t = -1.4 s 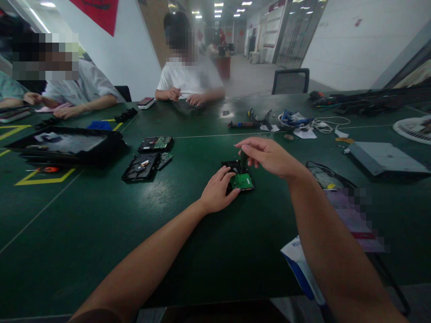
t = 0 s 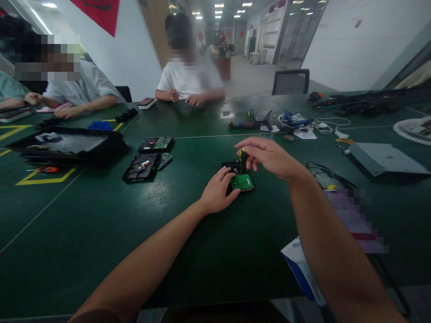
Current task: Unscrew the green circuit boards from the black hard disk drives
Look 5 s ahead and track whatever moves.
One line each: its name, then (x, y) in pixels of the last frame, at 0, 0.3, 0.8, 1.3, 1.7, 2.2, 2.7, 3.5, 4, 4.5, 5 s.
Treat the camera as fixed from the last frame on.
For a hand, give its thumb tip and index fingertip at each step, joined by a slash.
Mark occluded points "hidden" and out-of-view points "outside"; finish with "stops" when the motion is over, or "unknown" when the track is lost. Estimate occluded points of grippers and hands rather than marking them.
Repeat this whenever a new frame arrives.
yellow and black screwdriver: (243, 160) (246, 162) (242, 159) (245, 160) (242, 160) (244, 162) (241, 162) (244, 162) (246, 159) (257, 150) (267, 171)
right hand: (242, 149)/(236, 150) (241, 150)/(245, 151) (242, 149)/(236, 150) (241, 148)/(239, 154) (240, 150)/(241, 151) (240, 148)/(241, 155) (238, 153)/(245, 154) (238, 154)/(242, 151) (238, 158)/(240, 154) (251, 137)/(255, 138) (255, 155)/(252, 151)

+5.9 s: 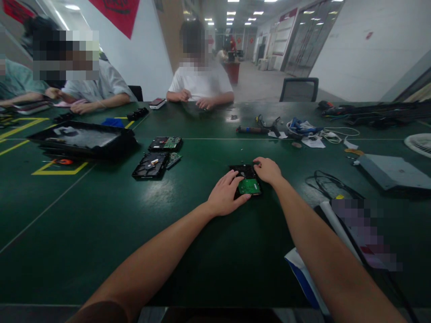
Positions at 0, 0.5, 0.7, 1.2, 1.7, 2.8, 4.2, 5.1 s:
yellow and black screwdriver: hidden hidden hidden hidden (268, 176) hidden (276, 186) (273, 188)
right hand: (256, 165)/(254, 161) (250, 159)/(247, 159) (244, 159)/(244, 159) (248, 160)/(248, 160) (247, 160)/(247, 160) (249, 158)/(251, 159) (257, 172)/(259, 169) (251, 173)/(253, 171)

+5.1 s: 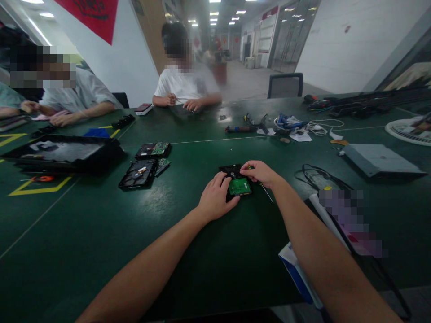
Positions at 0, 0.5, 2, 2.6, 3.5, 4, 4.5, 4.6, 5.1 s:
yellow and black screwdriver: (263, 186) (260, 184) (261, 188) (261, 188) (243, 158) (246, 153) stops
left hand: (238, 197)/(235, 179) (234, 193)/(229, 177) stops
right hand: (240, 173)/(242, 171) (240, 172)/(242, 170) (235, 175)/(238, 174) (237, 174)/(237, 173) (240, 160)/(234, 149) (243, 155)/(240, 139) stops

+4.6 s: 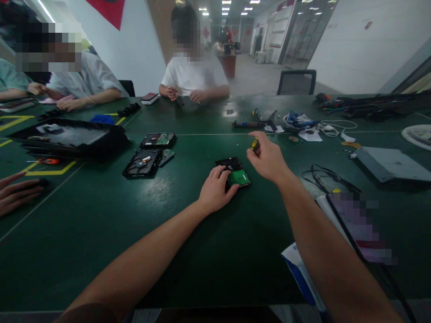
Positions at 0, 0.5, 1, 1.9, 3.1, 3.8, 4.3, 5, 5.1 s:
yellow and black screwdriver: (253, 148) (252, 149) (257, 147) (259, 148) (257, 150) (254, 151) (250, 152) (249, 155) (246, 154)
right hand: (250, 151)/(249, 135) (248, 151)/(247, 135) (254, 148)/(256, 133) (253, 149)/(257, 135) (252, 150)/(252, 139) (253, 148)/(248, 137) (251, 141)/(244, 140) (243, 145)/(243, 151) (247, 141)/(241, 149)

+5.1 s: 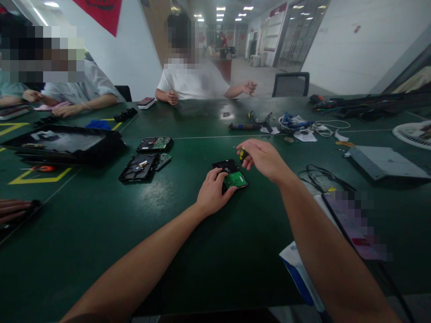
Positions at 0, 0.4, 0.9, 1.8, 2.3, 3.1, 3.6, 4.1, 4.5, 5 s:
right hand: (242, 143)/(237, 151) (240, 145)/(242, 153) (243, 142)/(238, 148) (244, 140)/(240, 148) (241, 144)/(246, 148) (242, 145)/(246, 148) (243, 142)/(239, 144) (242, 145)/(241, 146) (243, 144)/(239, 146) (243, 142)/(241, 149)

